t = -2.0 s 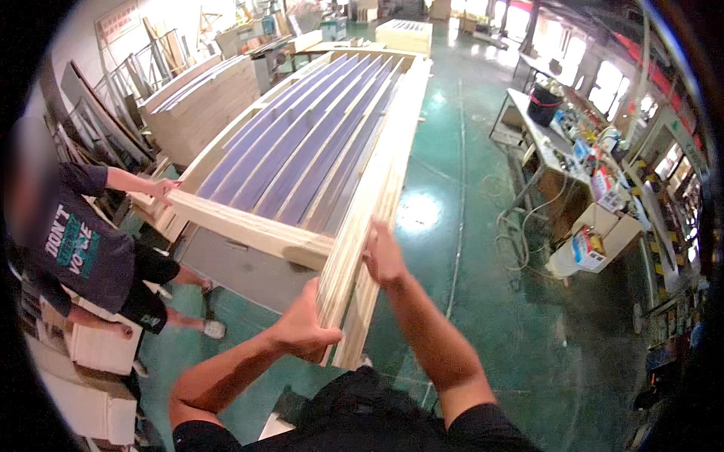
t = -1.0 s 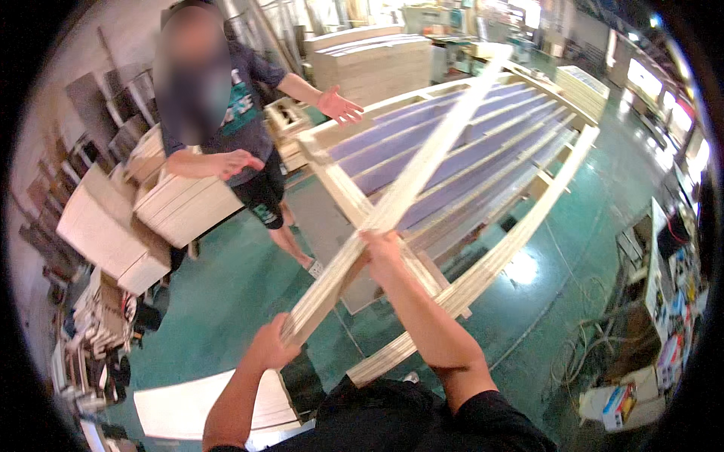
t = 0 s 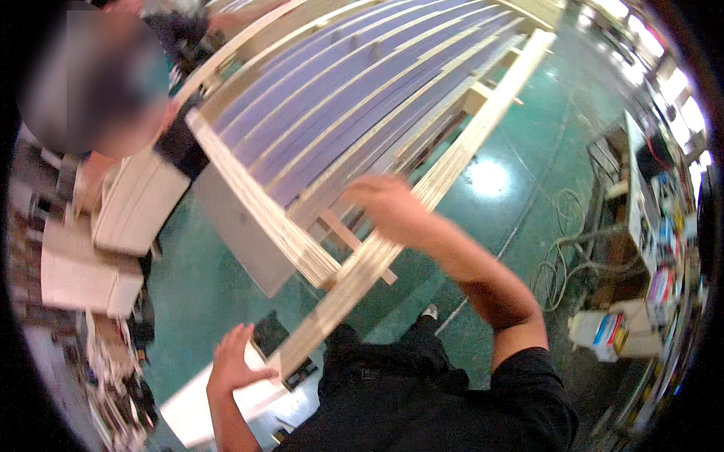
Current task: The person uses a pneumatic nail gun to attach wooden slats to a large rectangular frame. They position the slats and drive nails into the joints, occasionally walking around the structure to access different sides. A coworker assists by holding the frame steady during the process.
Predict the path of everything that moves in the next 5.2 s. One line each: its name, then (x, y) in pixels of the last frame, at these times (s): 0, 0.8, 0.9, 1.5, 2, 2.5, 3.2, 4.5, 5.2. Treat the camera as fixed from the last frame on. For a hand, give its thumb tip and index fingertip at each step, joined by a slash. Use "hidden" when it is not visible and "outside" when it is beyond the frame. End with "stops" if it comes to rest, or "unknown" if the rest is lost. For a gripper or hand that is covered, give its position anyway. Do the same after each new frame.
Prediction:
long plywood beam: (441, 175) (496, 111) (500, 106) (509, 92) (495, 119) (496, 114) (511, 99) (421, 202) (421, 202)
yellow pneumatic nail gun: hidden (646, 222) (646, 222) (646, 222) (646, 222) (646, 222) (646, 222) (650, 237) (586, 229)
left hand: (272, 374)/(246, 327) (306, 348)/(283, 339) (313, 336)/(289, 328) (332, 311)/(285, 313) (365, 313)/(314, 313) (364, 306)/(311, 305) (337, 283)/(303, 277) (520, 258)/(509, 260) (489, 291)/(483, 291)
right hand: (372, 210)/(346, 196) (478, 161)/(459, 143) (484, 153)/(468, 135) (498, 135)/(480, 118) (505, 131)/(486, 118) (509, 129)/(492, 115) (500, 136)/(482, 124) (644, 251)/(648, 256) (576, 242)/(579, 237)

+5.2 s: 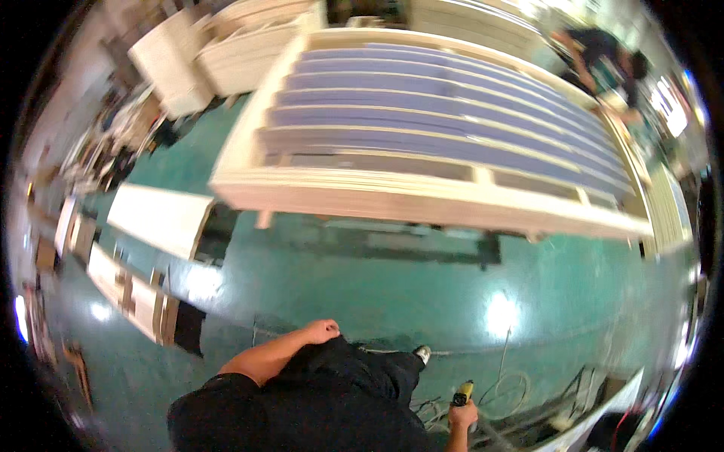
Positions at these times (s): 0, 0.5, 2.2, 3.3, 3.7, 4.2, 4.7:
yellow pneumatic nail gun: (463, 395) (367, 317) (190, 224) (201, 195) (200, 198) (200, 203) (198, 205)
left hand: (337, 333)/(337, 329) (216, 180)/(230, 165) (232, 175)/(246, 173) (241, 168)/(247, 182) (241, 170)/(246, 183) (239, 169)/(246, 186) (236, 166)/(246, 185)
right hand: (455, 402)/(464, 402) (384, 348)/(389, 346) (211, 249)/(225, 263) (204, 171)/(213, 183) (208, 162)/(211, 172) stops

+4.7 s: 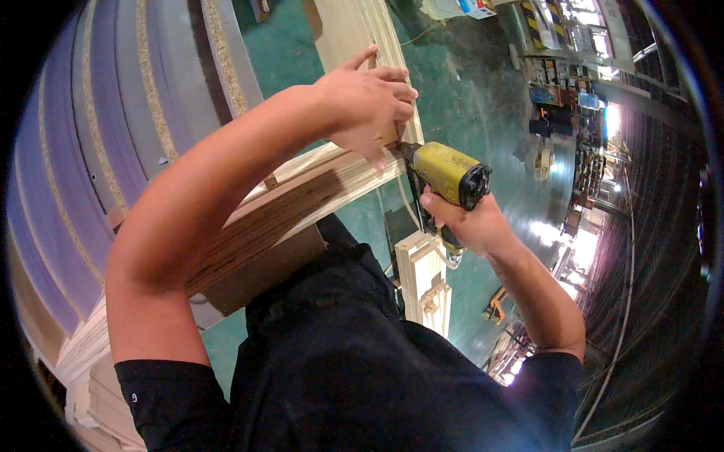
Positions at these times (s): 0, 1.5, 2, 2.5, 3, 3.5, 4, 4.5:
yellow pneumatic nail gun: (448, 175) hidden (266, 347) (194, 387) (143, 411) (107, 422) (88, 414) (91, 412)
left hand: (375, 166)/(393, 119) (136, 370)/(133, 370) (76, 385)/(60, 368) (78, 377)/(70, 363) (81, 377)/(71, 366) (64, 368)/(72, 375) (67, 370)/(71, 373) (68, 368)/(73, 368)
right hand: (422, 200)/(422, 177) (319, 313)/(318, 316) (260, 351)/(263, 350) (186, 398)/(194, 384) (136, 417)/(139, 403) (103, 427)/(100, 408) (92, 422)/(83, 405) (94, 419)/(84, 400)

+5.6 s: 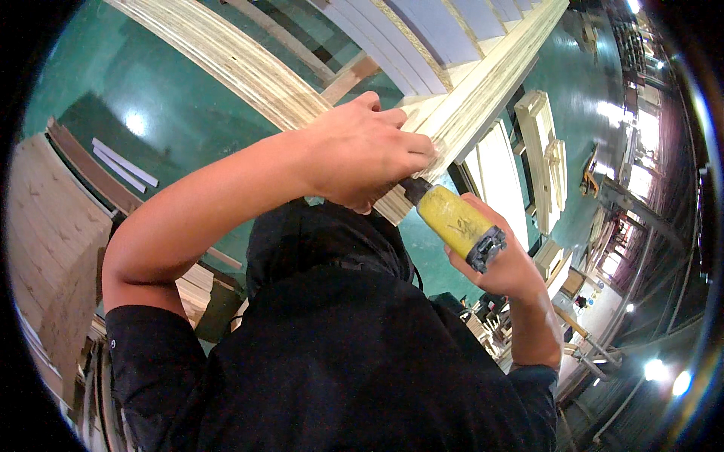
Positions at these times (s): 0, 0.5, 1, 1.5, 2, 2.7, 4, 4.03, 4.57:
yellow pneumatic nail gun: (457, 225) (453, 230) (498, 220) (530, 162) (579, 117) (586, 14) hidden hidden hidden
left hand: (368, 191)/(411, 160) (362, 190)/(414, 151) (375, 182)/(370, 123) (503, 123)/(498, 118) (585, 117)/(586, 107) (587, 12)/(590, 7) unknown
right hand: (447, 257)/(451, 198) (450, 262)/(445, 213) (494, 239)/(493, 211) (526, 173)/(524, 165) (572, 121)/(567, 114) (582, 22)/(572, 11) unknown

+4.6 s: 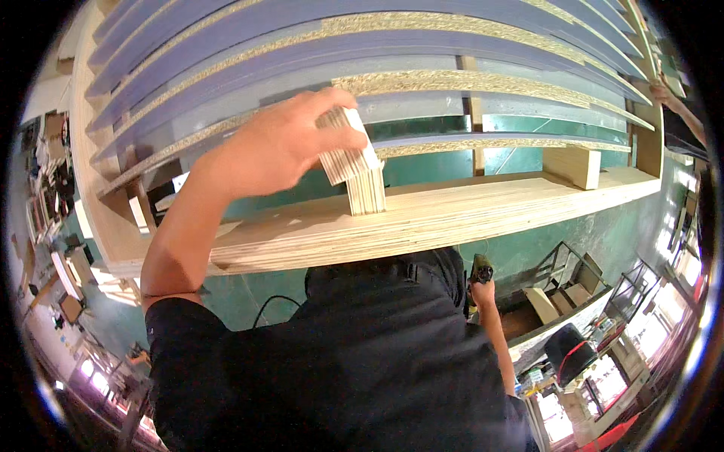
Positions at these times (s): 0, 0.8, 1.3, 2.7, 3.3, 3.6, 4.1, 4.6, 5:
yellow pneumatic nail gun: (481, 270) (483, 227) (537, 289) (420, 251) (432, 250) (443, 250) (564, 265) (620, 219) (621, 207)
small plywood block: (345, 145) (336, 168) (374, 154) (426, 166) (408, 173) (399, 181) (362, 190) (398, 185) (398, 185)
left hand: (319, 156)/(357, 149) (348, 226)/(380, 198) (363, 202)/(384, 171) (372, 179)/(399, 164) (371, 179)/(395, 162) (371, 179)/(394, 162) (372, 182)/(383, 160) (565, 152)/(588, 152) (565, 161)/(583, 160)
right hand: (469, 278)/(473, 274) (473, 241)/(477, 226) (525, 311)/(524, 274) (439, 281)/(406, 234) (451, 278)/(424, 235) (463, 279)/(435, 235) (575, 294)/(561, 248) (627, 238)/(618, 204) (629, 228)/(618, 193)

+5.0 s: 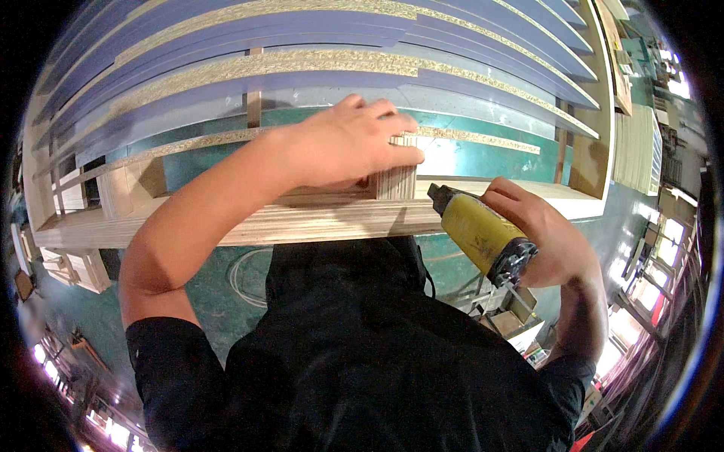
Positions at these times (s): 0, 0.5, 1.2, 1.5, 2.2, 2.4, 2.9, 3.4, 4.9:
yellow pneumatic nail gun: (483, 235) (494, 250) (459, 242) (447, 235) (464, 235) (469, 239) (474, 275) (410, 293) hidden
small plywood block: (394, 175) (405, 179) (400, 174) (404, 174) (400, 176) (399, 177) (403, 173) (383, 148) (385, 136)
left hand: (377, 161)/(415, 159) (401, 180)/(404, 179) (385, 171)/(397, 172) (386, 170)/(400, 173) (373, 169)/(400, 175) (376, 168)/(398, 173) (393, 198)/(408, 165) (381, 161)/(390, 132) (439, 163)/(420, 133)
right hand: (501, 271)/(478, 211) (513, 290)/(484, 224) (481, 269)/(448, 217) (471, 261)/(435, 214) (485, 263)/(458, 219) (490, 268)/(466, 223) (466, 301)/(464, 271) (400, 296)/(403, 293) (387, 358)/(384, 360)

